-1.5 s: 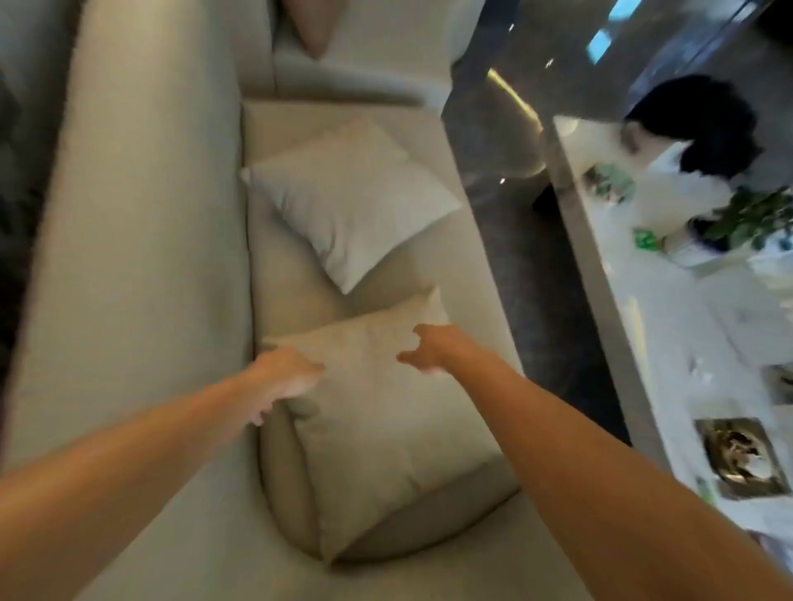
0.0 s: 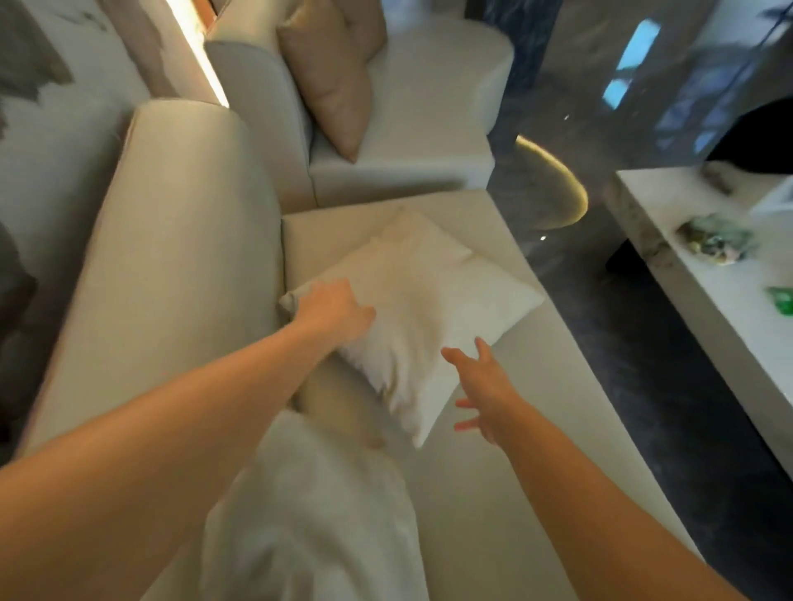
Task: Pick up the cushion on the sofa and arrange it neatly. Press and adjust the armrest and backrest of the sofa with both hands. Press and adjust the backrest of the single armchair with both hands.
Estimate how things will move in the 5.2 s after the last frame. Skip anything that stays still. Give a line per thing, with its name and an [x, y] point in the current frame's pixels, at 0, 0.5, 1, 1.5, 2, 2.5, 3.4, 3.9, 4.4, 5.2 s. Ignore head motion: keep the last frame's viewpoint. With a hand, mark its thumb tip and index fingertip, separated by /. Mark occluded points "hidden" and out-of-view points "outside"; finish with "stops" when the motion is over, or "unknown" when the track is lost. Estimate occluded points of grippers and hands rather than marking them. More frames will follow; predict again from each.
light beige square cushion: [415, 310] [413, 314] [295, 250] [308, 260] stops
beige curved sofa: [359, 421] [359, 421] [359, 421] [359, 421] [359, 421] outside outside outside outside hidden
left hand: [370, 308]/[346, 295] [342, 283]/[326, 293] [282, 278]/[280, 260] [193, 424]/[193, 368] outside unknown
right hand: [445, 348]/[476, 336] [428, 338]/[456, 352] [339, 269]/[361, 274] [331, 430]/[342, 447] outside unknown

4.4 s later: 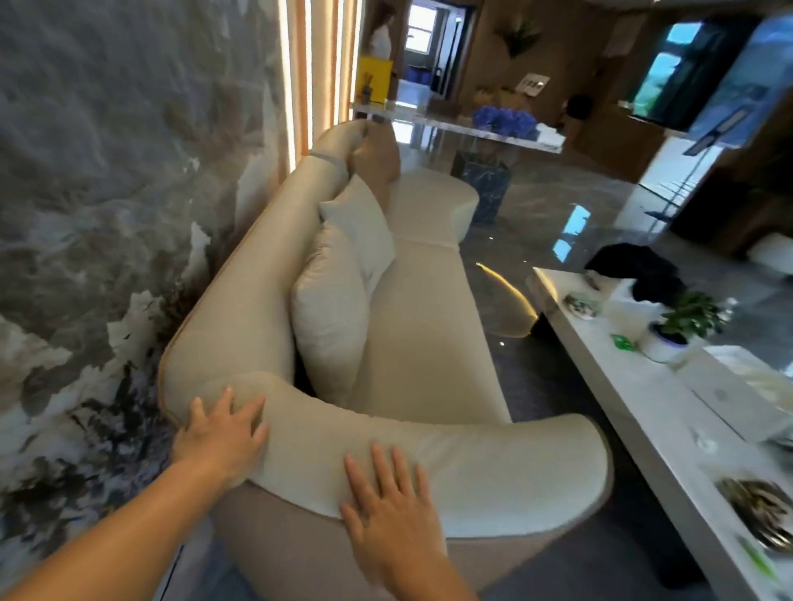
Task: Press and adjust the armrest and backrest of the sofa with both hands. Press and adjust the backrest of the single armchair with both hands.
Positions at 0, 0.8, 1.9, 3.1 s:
beige curved sofa: [390, 378] outside stops

